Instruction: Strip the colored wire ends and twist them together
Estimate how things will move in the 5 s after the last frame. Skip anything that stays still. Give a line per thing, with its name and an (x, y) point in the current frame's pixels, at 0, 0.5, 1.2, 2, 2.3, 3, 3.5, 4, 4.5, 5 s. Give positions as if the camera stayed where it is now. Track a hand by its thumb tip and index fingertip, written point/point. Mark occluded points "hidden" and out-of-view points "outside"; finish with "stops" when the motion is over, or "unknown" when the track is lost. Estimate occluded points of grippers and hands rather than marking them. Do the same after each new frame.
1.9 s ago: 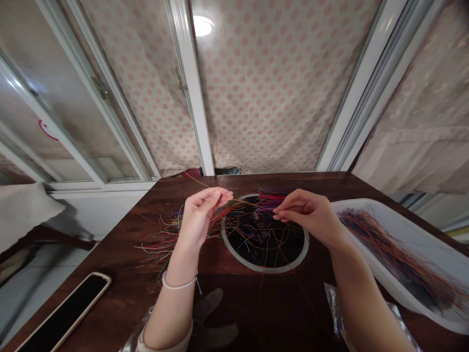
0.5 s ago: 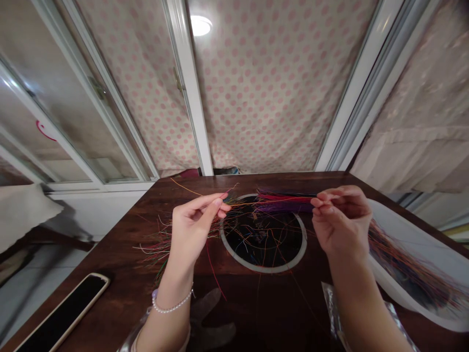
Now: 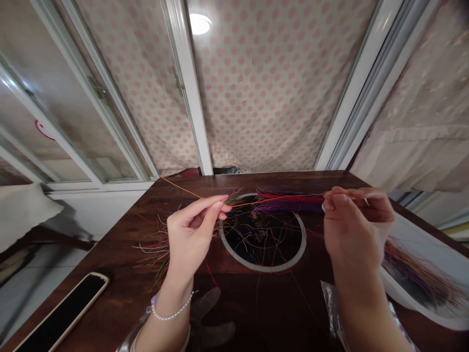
thin orange wire: (245, 203) (247, 205) (239, 203) (263, 223) (266, 227) (279, 241) (277, 245) (280, 247) (278, 246) (278, 243)
thin red wire: (210, 270) (211, 273) (199, 293) (245, 244) (262, 226) (274, 242) (272, 243) (275, 246) (274, 244) (272, 240)
left hand: (222, 203)/(228, 196) (225, 203)/(230, 197) (227, 203)/(234, 202) (247, 215)/(255, 222) (259, 225)/(268, 232) (275, 241)/(277, 242) (269, 239)/(271, 252) (270, 241)/(274, 250) (273, 240)/(274, 253) (272, 241)/(273, 254)
right hand: (332, 194)/(354, 197) (324, 194)/(348, 180) (355, 183)/(379, 179) (280, 222)/(274, 230) (276, 225)/(270, 234) (279, 240)/(294, 222) (275, 249)/(286, 227) (279, 251)/(279, 233) (278, 248)/(277, 244) (280, 245)/(275, 248)

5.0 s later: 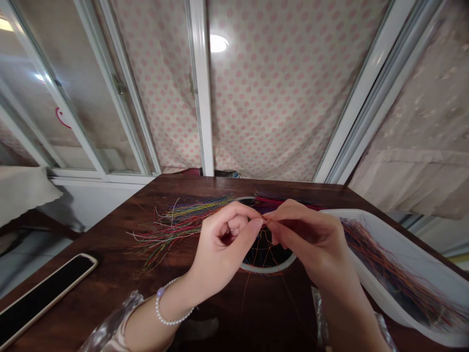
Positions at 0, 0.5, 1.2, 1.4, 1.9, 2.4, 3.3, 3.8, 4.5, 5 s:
thin orange wire: (266, 221) (268, 222) (270, 222) (271, 221) (269, 218) (267, 217) (259, 231) (258, 225) (267, 236) (264, 234)
thin red wire: (262, 218) (260, 215) (266, 222) (266, 220) (265, 217) (263, 217) (255, 230) (251, 225) (262, 234) (260, 232)
left hand: (261, 218)/(261, 231) (261, 220)/(254, 211) (266, 225)/(275, 210) (262, 224)/(276, 208) (254, 218)/(264, 203) (251, 221)/(262, 215) (253, 232)/(247, 257) (246, 225)/(241, 251) (251, 231)/(258, 238) (254, 233)/(257, 254)
right hand: (269, 224)/(263, 222) (267, 225)/(264, 216) (271, 223)/(267, 220) (273, 222)/(268, 219) (275, 221)/(266, 216) (276, 217)/(266, 220) (266, 230)/(258, 236) (271, 228)/(259, 232) (263, 239)/(266, 236) (266, 231)/(264, 238)

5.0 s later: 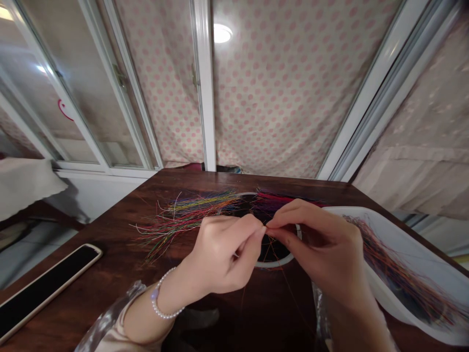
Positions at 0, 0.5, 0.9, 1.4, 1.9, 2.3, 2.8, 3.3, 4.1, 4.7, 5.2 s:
thin orange wire: (267, 229) (267, 224) (274, 229) (277, 231) (274, 225) (276, 216) (278, 215) (278, 225) (276, 221) (274, 218) (277, 214)
thin red wire: (263, 227) (263, 224) (268, 230) (271, 229) (268, 224) (264, 216) (269, 215) (272, 224) (268, 221) (267, 218) (270, 215)
left hand: (257, 227)/(259, 248) (265, 224)/(258, 254) (264, 231)/(268, 253) (258, 230)/(270, 240) (259, 222)/(268, 227) (253, 221)/(269, 210) (252, 217)/(267, 213) (258, 230)/(268, 227) (260, 216)/(262, 230) (263, 214)/(265, 221) (260, 222)/(267, 211)
right hand: (269, 225)/(267, 233) (277, 224)/(267, 230) (275, 229)/(281, 223) (276, 223)/(284, 219) (274, 218)/(282, 218) (280, 211)/(288, 212) (279, 208)/(287, 207) (276, 218)/(282, 213) (279, 213)/(288, 214) (281, 214)/(284, 215) (284, 210)/(286, 212)

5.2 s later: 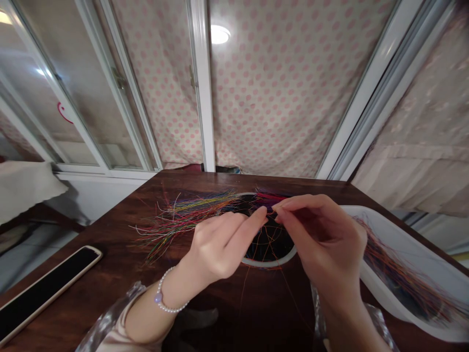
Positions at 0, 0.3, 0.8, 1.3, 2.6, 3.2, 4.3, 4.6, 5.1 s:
thin orange wire: (273, 214) (274, 213) (272, 216) (271, 229) (266, 236) (269, 213) (272, 219) (274, 210) (271, 211)
thin red wire: (266, 215) (267, 215) (265, 216) (265, 232) (213, 270) (260, 212) (216, 282) (224, 284) (223, 291)
left hand: (256, 222)/(263, 212) (256, 228)/(265, 212) (257, 218)/(264, 219) (273, 227)/(268, 241) (261, 229)/(256, 239) (254, 214)/(261, 214) (255, 224)/(258, 228) (261, 211)/(262, 220) (250, 217)/(263, 216)
right hand: (280, 211)/(281, 212) (280, 210)/(282, 211) (278, 211)/(280, 210) (273, 217)/(279, 220) (280, 239)/(269, 252) (280, 220)/(276, 221) (281, 216)/(285, 224) (281, 211)/(287, 218) (280, 214)/(284, 222)

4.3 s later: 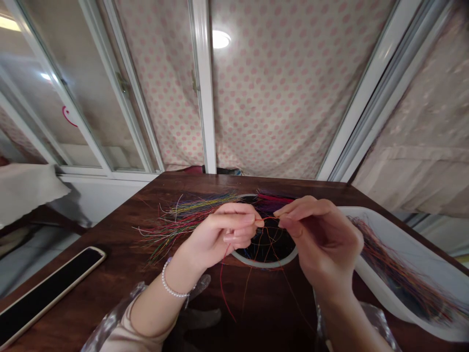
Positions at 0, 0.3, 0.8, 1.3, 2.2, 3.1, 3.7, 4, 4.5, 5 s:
thin orange wire: (275, 218) (276, 210) (274, 211) (273, 212) (269, 220) (271, 225) (273, 227) (269, 226) stops
thin red wire: (222, 279) (229, 280) (229, 287) (245, 290) (263, 221) (245, 295) (266, 232) (266, 232) (261, 224) (263, 228)
left hand: (259, 223)/(261, 227) (264, 210)/(265, 219) (253, 217)/(266, 216) (257, 218)/(262, 226) (259, 221)/(266, 225) (255, 219)/(265, 229) (270, 236)/(271, 238) (269, 236)/(265, 241) (259, 223)/(263, 229) (263, 225)/(262, 238)
right hand: (283, 215)/(287, 223) (283, 211)/(290, 217) (282, 213)/(287, 221) (282, 211)/(285, 218) (275, 219)/(278, 222) (272, 224)/(266, 227) (277, 221)/(264, 224) (277, 221)/(267, 223) (272, 228)/(270, 235) (280, 226)/(276, 239)

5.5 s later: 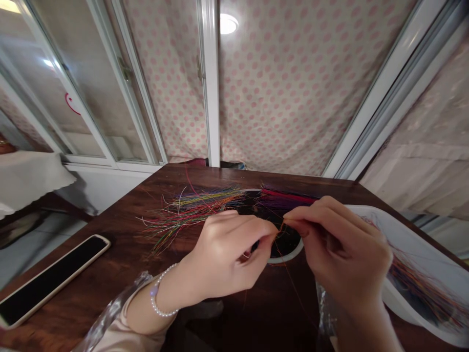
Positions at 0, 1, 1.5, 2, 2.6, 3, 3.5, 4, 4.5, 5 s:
thin orange wire: (281, 227) (275, 234) (276, 236) (279, 234) (280, 230) (279, 228) (278, 227) (280, 232) (283, 240) (284, 234)
thin red wire: (276, 233) (168, 204) (137, 216) (139, 218) (167, 207) (158, 210) (274, 227) (276, 230) (280, 239) (280, 234)
left hand: (265, 233)/(275, 242) (264, 228)/(270, 227) (269, 235)/(268, 228) (276, 236)/(271, 225) (270, 231)/(275, 230) (269, 233)/(275, 232) (272, 226)/(272, 235) (271, 229)/(275, 234) (269, 234)/(281, 242) (271, 230)/(279, 238)
right hand: (300, 216)/(286, 226) (284, 239)/(281, 247) (273, 235)/(277, 248) (272, 235)/(276, 239) (280, 230)/(277, 237) (280, 229)/(279, 235) (284, 229)/(278, 231) (280, 227)/(279, 237) (275, 237)/(280, 251) (286, 232)/(283, 240)

